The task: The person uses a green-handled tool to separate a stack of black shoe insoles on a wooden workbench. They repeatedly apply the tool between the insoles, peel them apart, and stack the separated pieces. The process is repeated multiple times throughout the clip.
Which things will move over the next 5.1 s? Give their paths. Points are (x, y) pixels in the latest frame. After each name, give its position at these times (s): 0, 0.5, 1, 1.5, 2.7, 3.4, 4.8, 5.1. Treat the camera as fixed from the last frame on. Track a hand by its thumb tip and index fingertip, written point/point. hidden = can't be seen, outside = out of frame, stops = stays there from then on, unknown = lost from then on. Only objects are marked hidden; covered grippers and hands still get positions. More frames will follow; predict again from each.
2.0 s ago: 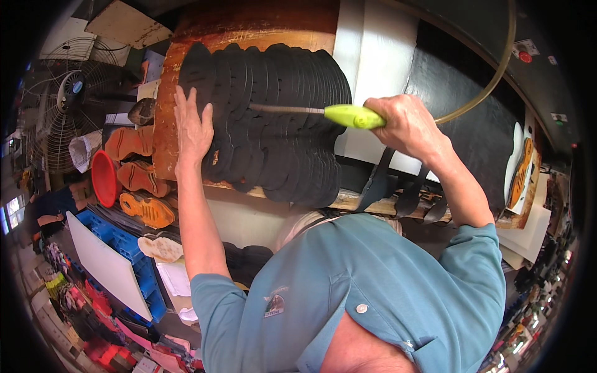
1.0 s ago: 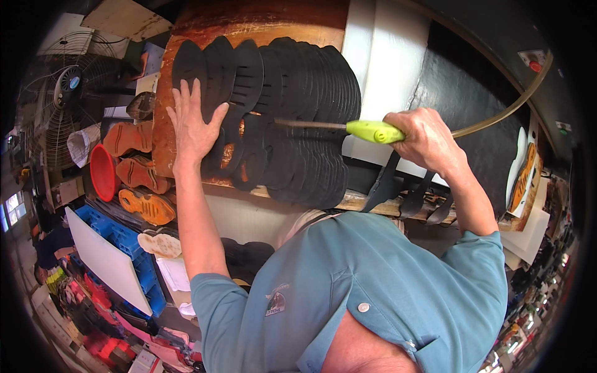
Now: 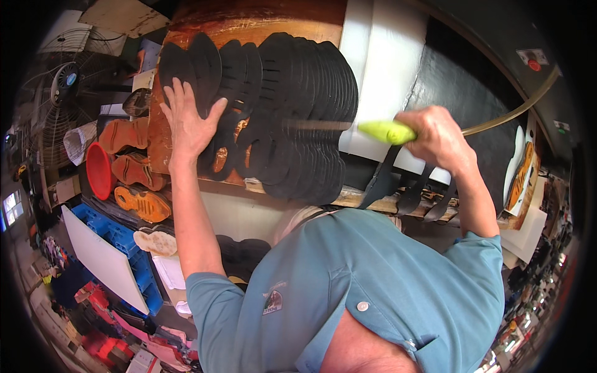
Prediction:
green-handled air gun with hose: (386, 131) (389, 134) (403, 115) (399, 134) (374, 130) (408, 106) (412, 150) (437, 131)
stack of black insoles: (263, 117) (264, 115) (265, 110) (263, 112) hidden (251, 104) hidden (251, 102)
left hand: (220, 103)/(184, 80) (228, 105)/(188, 76) (242, 109)/(204, 73) (229, 106)/(204, 76) unknown
right hand: (405, 137)/(403, 129) (408, 134)/(408, 127) (407, 131)/(410, 126) (414, 145)/(410, 138) (393, 133)/(396, 127) (407, 128)/(411, 122) (420, 151)/(431, 148) (435, 150)/(443, 147)

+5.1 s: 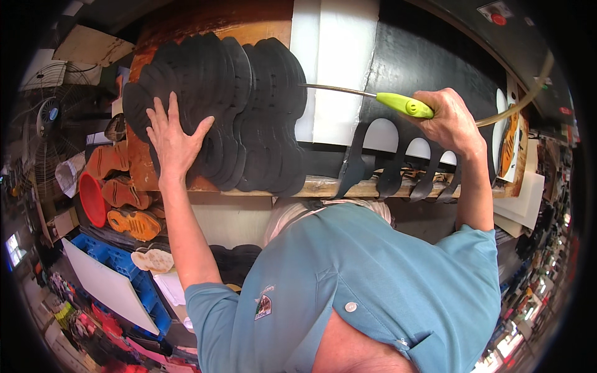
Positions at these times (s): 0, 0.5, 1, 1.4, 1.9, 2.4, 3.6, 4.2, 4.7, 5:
green-handled air gun with hose: (405, 104) (397, 134) (391, 124) (339, 129) (274, 74) (270, 56) (372, 127) (374, 101) (269, 112) (280, 46)
right hand: (406, 124)/(415, 120) (408, 133)/(413, 130) (403, 132)/(406, 127) (363, 125)/(360, 117) (291, 86)/(291, 79) (281, 70)/(284, 66) (379, 129)/(387, 122) (381, 112)/(382, 106) (288, 101)/(286, 92) (287, 63)/(293, 56)

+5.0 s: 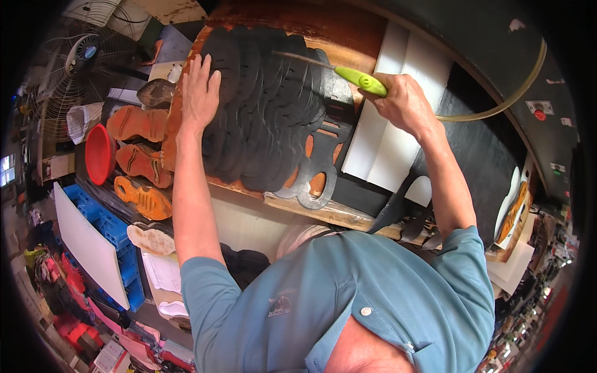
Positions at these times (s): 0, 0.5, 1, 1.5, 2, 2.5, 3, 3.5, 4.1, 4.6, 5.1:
green-handled air gun with hose: (361, 80) (385, 118) (366, 134) (399, 142) (417, 161) (422, 173) (437, 188) (416, 171) (306, 94) (306, 121) (363, 72)
stack of black insoles: (269, 107) (265, 107) (261, 108) (259, 112) (252, 108) (246, 104) (241, 103) (249, 102) (254, 99) (251, 104) (257, 96)
left hand: (214, 72)/(206, 55) (212, 74)/(200, 56) (203, 78)/(190, 59) (203, 77)/(189, 59) unknown
right hand: (364, 99)/(369, 94) (387, 130)/(388, 126) (375, 135)/(377, 130) (405, 151)/(404, 145) (415, 169)/(416, 163) (423, 170)/(422, 164) (438, 188)/(442, 184) (422, 168)/(424, 162) (327, 106)/(329, 99) (332, 130)/(337, 121) (375, 83)/(378, 71)

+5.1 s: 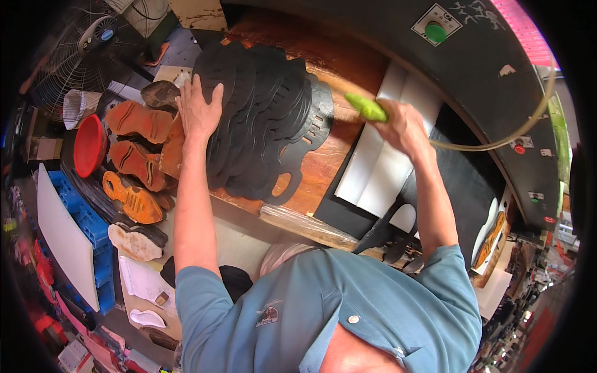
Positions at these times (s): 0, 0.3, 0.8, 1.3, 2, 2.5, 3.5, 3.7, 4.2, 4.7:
green-handled air gun with hose: (367, 107) (391, 70) (307, 24) (307, 24) (307, 24) (307, 24) hidden hidden hidden hidden
stack of black insoles: (259, 117) (261, 119) (265, 122) (268, 124) (251, 83) (267, 130) (261, 129) (255, 136) (264, 142) (270, 148)
left hand: (217, 87)/(195, 75) (224, 95)/(205, 80) (219, 94)/(206, 88) (250, 103)/(220, 88) (248, 139)/(227, 86) (248, 157)/(236, 111) (255, 152)/(242, 109) (263, 158)/(253, 116) (278, 155)/(264, 116) (292, 156)/(278, 107)
right hand: (372, 118)/(375, 107) (353, 116)/(359, 94) (307, 102)/(311, 108) (274, 100)/(278, 91) (297, 105)/(274, 77) (313, 115)/(319, 87) (363, 15)/(361, 2) (281, 83)/(275, 75) (328, 90)/(316, 81) (363, 77)/(344, 63)

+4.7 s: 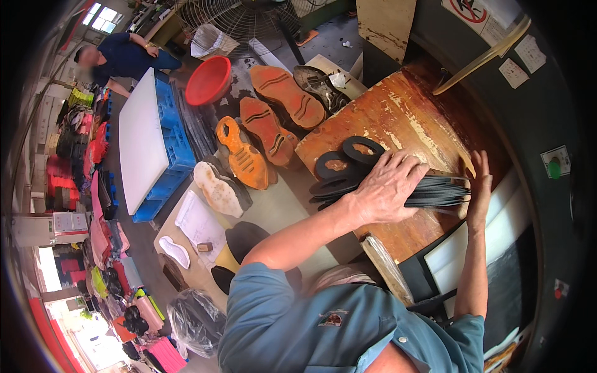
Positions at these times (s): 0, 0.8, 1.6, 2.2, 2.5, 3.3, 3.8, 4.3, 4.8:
single black slotted insole: hidden hidden hidden hidden hidden hidden hidden (415, 156) (443, 156)
left hand: (412, 208)/(425, 163) (409, 201)/(417, 153) (413, 197)/(416, 158) (425, 209)/(425, 154) (409, 209)/(417, 156) (397, 207)/(420, 159) (407, 194)/(426, 143) (365, 173)/(364, 167) (360, 165)/(357, 161)
right hand: (491, 172)/(480, 150) (443, 188)/(449, 165) (450, 168)/(437, 159) (445, 172)/(440, 157) (437, 173)/(435, 172) (429, 169)/(420, 180) (416, 206)/(432, 160) (414, 206)/(430, 159) (416, 207)/(423, 166)

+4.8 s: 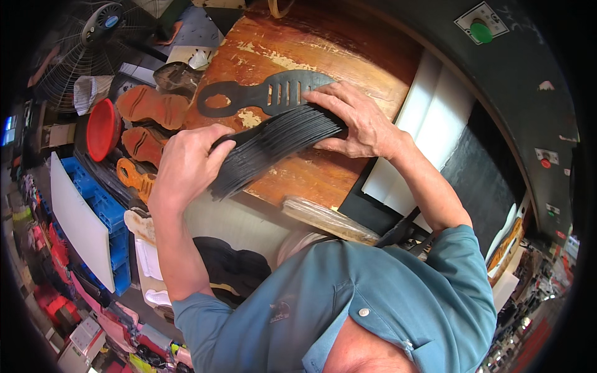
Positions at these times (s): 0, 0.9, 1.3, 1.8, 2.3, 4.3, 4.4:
stack of black insoles: (275, 145) (271, 147) (278, 161) (279, 164) (281, 161) (282, 116) (283, 116)
single black slotted insole: hidden (246, 82) (256, 95) (249, 108) (280, 119) hidden hidden
left hand: (230, 140)/(227, 136) (177, 99)/(178, 91) (195, 108)/(201, 94) (186, 101)/(191, 82) (222, 129)/(230, 122) (271, 149)/(260, 97) (278, 149)/(267, 95)
right hand: (323, 144)/(302, 100) (326, 150)/(305, 117) (332, 158)/(308, 132) (333, 158)/(309, 132) (336, 155)/(318, 123) (310, 137)/(311, 59) (309, 136)/(316, 58)

